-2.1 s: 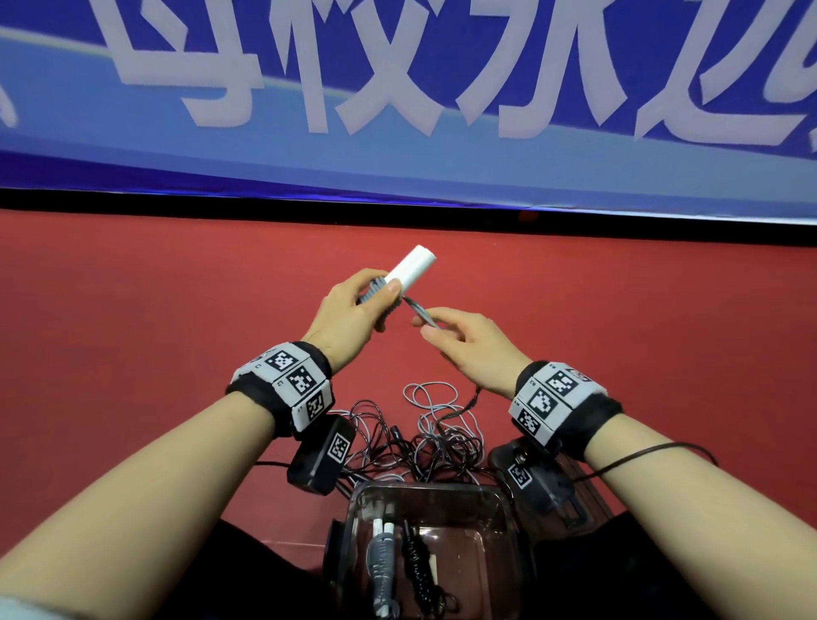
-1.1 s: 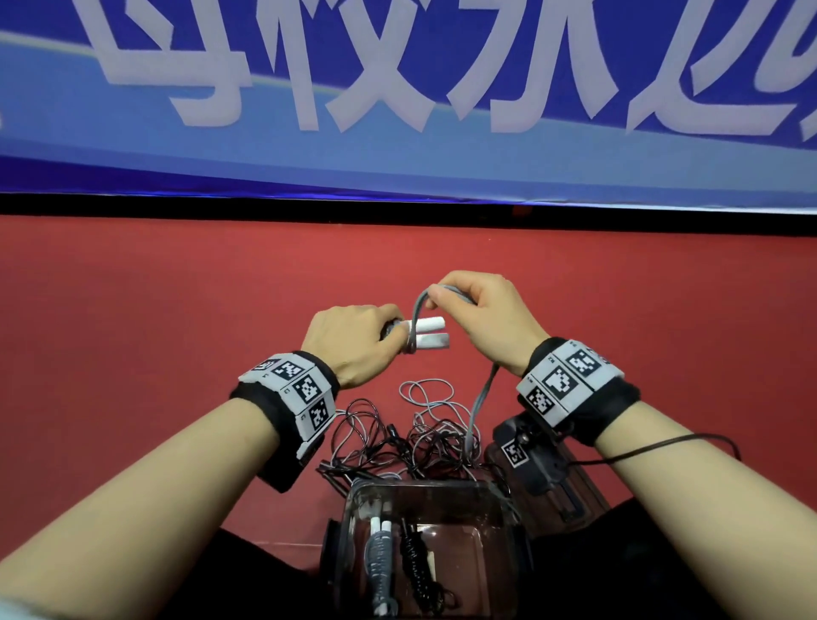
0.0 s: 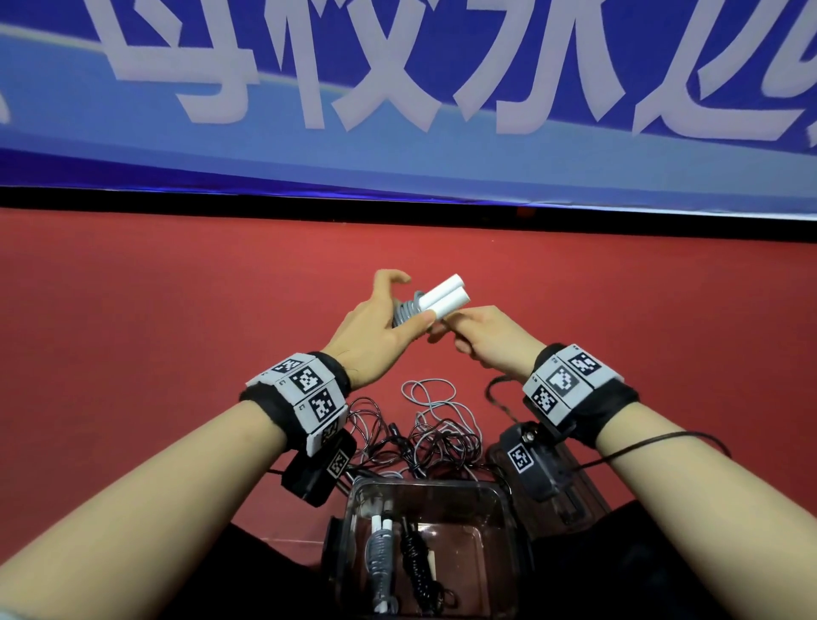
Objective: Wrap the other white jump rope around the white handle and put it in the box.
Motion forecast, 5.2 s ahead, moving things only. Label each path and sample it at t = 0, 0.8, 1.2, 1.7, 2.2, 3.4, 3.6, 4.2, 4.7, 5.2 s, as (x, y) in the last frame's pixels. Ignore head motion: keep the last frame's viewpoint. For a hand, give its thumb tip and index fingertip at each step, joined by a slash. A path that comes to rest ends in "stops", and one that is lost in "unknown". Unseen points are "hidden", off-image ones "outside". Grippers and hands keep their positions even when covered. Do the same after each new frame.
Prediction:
white-handled jump rope with gray cord: (419, 306) (390, 292) (409, 313) (433, 337) (437, 329) (385, 309) (398, 326) (433, 342) (435, 328) (412, 300)
left hand: (434, 314)/(418, 285) (394, 292)/(384, 291) (402, 299)/(383, 319) (457, 346)/(427, 330) (450, 332)/(436, 321) (394, 303)/(372, 317) (406, 319)/(381, 328) (462, 359)/(427, 336) (453, 338)/(443, 308) (428, 299)/(419, 297)
right hand: (445, 309)/(429, 338) (417, 322)/(439, 342) (435, 297)/(449, 320) (452, 282)/(454, 310) (452, 297)/(445, 318) (418, 332)/(422, 347) (416, 331)/(425, 348) (445, 293)/(448, 318) (457, 297)/(460, 318) (439, 316)/(430, 338)

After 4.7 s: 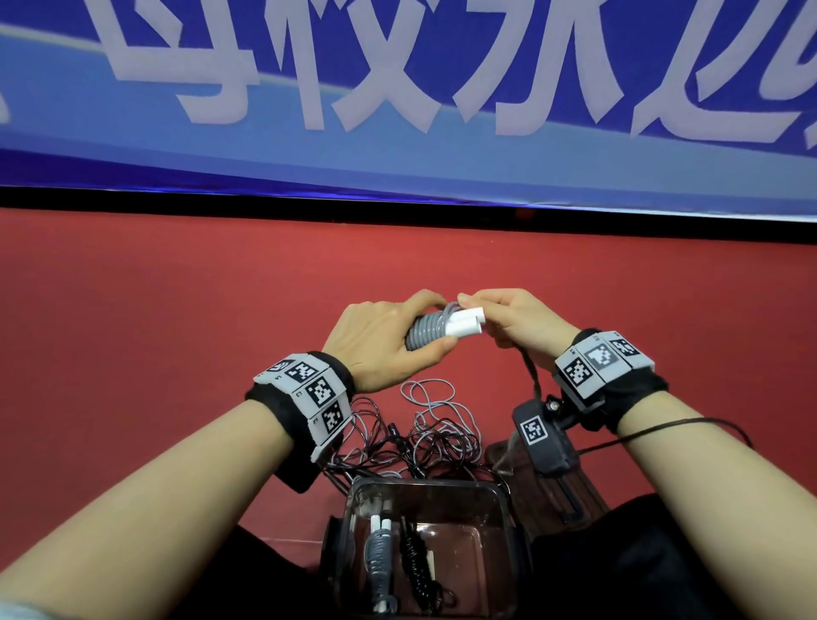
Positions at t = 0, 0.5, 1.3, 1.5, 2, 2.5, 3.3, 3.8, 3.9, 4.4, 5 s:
white-handled jump rope with gray cord: (434, 327) (411, 300) (418, 337) (424, 347) (437, 333) (419, 294) (392, 287) (423, 365) (423, 365) (438, 365) (403, 299)
left hand: (452, 337)/(442, 308) (428, 299)/(418, 296) (424, 333)/(411, 333) (454, 355)/(422, 346) (459, 344)/(432, 302) (426, 287)/(418, 289) (383, 271)/(390, 277) (404, 333)/(421, 360) (402, 338)/(431, 356) (447, 338)/(443, 278) (414, 280)/(420, 295)
right hand: (456, 297)/(459, 318) (438, 316)/(430, 338) (419, 303)/(422, 327) (429, 295)/(431, 324) (443, 282)/(451, 303) (432, 303)/(428, 333) (416, 334)/(411, 339) (414, 332)/(421, 337) (420, 331)/(428, 333) (429, 324)/(440, 337) (422, 309)/(422, 334)

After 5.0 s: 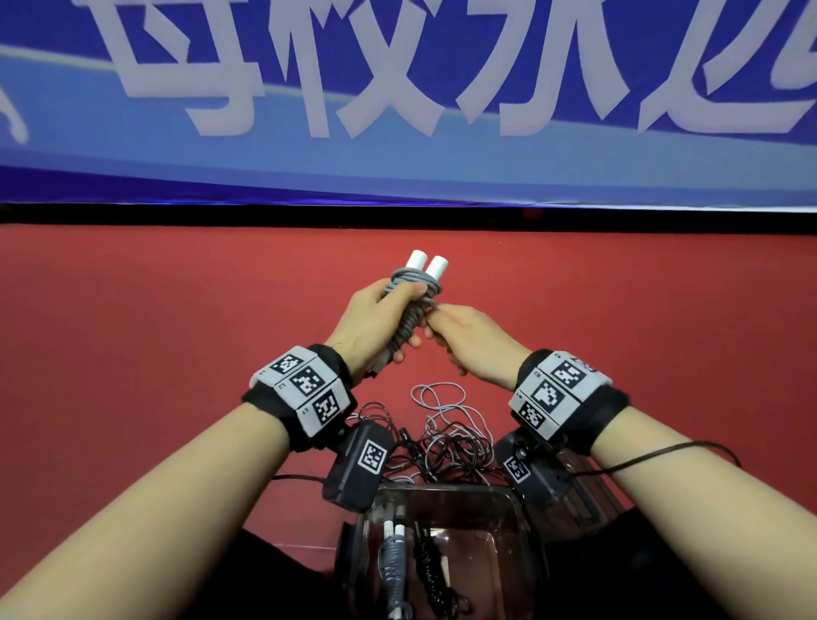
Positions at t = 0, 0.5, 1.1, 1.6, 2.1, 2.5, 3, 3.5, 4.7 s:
white-handled jump rope with gray cord: (410, 304) (402, 315) (401, 319) (389, 321) (387, 311) (380, 301) (354, 294) (365, 292) (375, 319)
left hand: (420, 286)/(426, 300) (403, 277)/(418, 296) (407, 278)/(421, 308) (397, 281)/(412, 307) (394, 273)/(406, 297) (374, 261)/(394, 287) (333, 256)/(344, 278) (344, 258)/(346, 275) (367, 278)/(380, 309)
right hand: (429, 314)/(429, 339) (417, 321)/(409, 346) (407, 333)/(403, 350) (397, 346)/(395, 355) (401, 355)/(403, 375) (401, 346)/(399, 355) (382, 354)/(385, 333) (404, 342)/(399, 325) (405, 350)/(395, 331)

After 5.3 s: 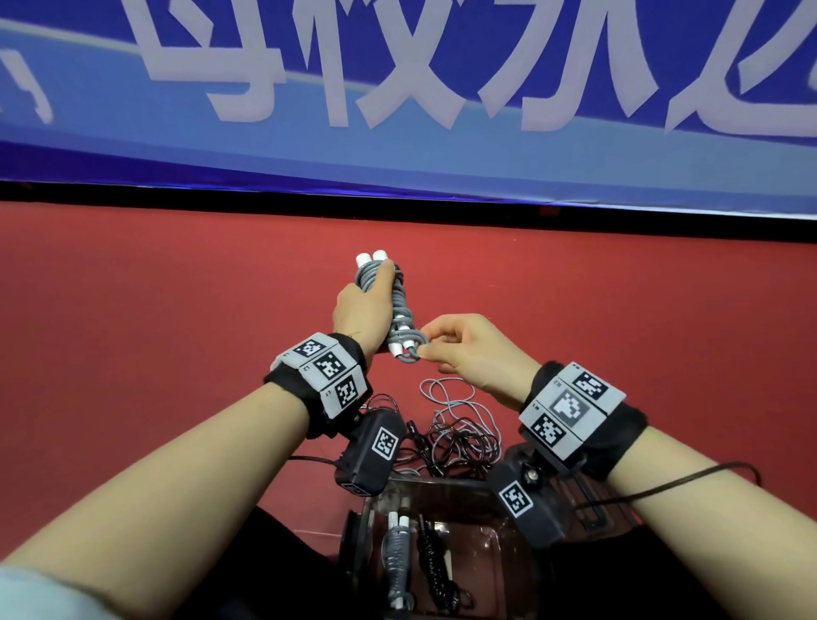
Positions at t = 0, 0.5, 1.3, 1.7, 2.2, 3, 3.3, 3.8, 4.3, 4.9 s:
white-handled jump rope with gray cord: (394, 306) (398, 309) (410, 299) (390, 299) (393, 296) (422, 271) (424, 278) (439, 281) (408, 265) (446, 319)
left hand: (392, 253)/(393, 288) (398, 261)/(397, 295) (412, 258)/(419, 280) (389, 249)/(381, 284) (386, 254)/(374, 275) (441, 264)/(425, 255) (439, 250)/(435, 245) (455, 275)/(452, 262) (430, 261)/(421, 249) (457, 290)/(475, 307)
right hand: (414, 352)/(412, 351) (423, 346)/(417, 334) (429, 352)/(440, 346) (423, 331)/(420, 336) (419, 327)/(414, 338) (421, 345)/(431, 346) (433, 332)/(422, 338) (442, 338)/(442, 351) (443, 311)/(438, 323) (443, 305)/(441, 320)

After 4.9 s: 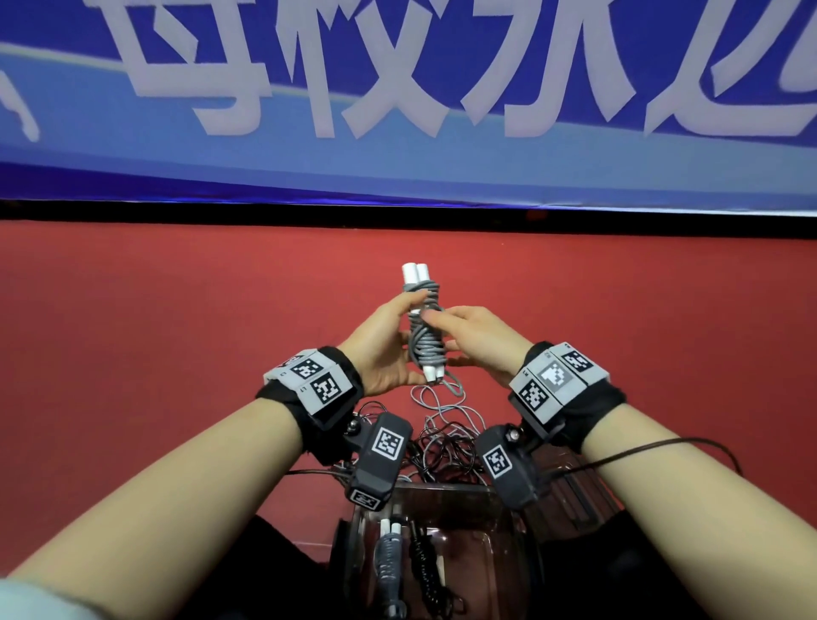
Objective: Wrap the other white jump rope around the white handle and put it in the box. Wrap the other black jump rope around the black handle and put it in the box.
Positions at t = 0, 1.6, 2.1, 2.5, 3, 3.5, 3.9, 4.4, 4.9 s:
white-handled jump rope with gray cord: (424, 325) (457, 558) (448, 556) (442, 555) (444, 570) stops
left hand: (433, 297)/(451, 312) (394, 459)/(392, 473) (378, 464)/(371, 474) unknown
right hand: (421, 312)/(420, 326) (449, 560)/(464, 548) unknown

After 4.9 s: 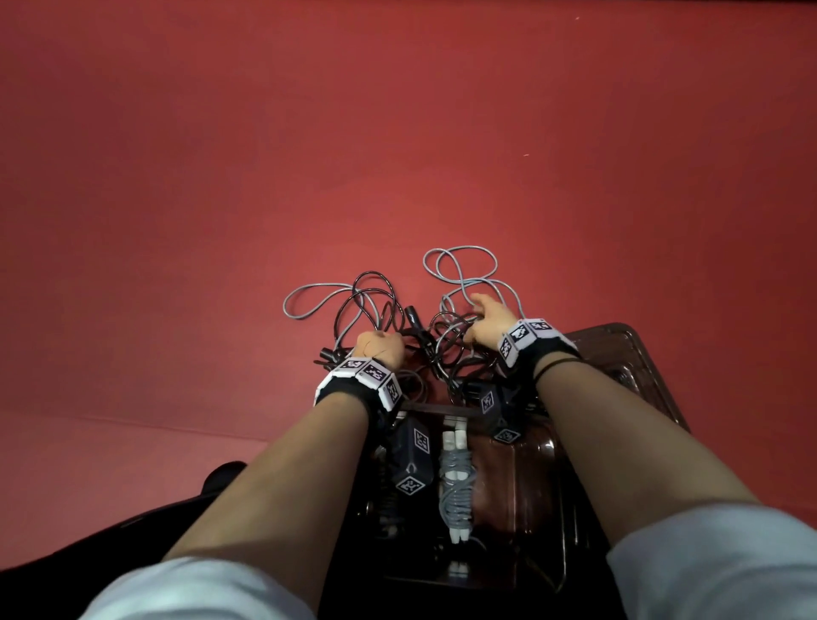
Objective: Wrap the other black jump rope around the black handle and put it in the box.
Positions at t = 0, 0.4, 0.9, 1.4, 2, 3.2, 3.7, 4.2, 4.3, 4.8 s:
black jump rope: (462, 349) (451, 339) (482, 276) (688, 220) (566, 143) (459, 274) (396, 237) (397, 259) (393, 251) (399, 234)
left hand: (398, 342)/(403, 351) (362, 336)/(373, 341) (421, 305)/(366, 240) (527, 324)/(497, 246) (398, 174)/(418, 234) (428, 135)/(461, 177) (341, 81)/(374, 16) (379, 236)/(418, 259) (406, 195)/(421, 217) (348, 39)/(381, 98)
right hand: (464, 341)/(470, 301) (450, 291)/(454, 307) (469, 123)/(501, 156) unknown

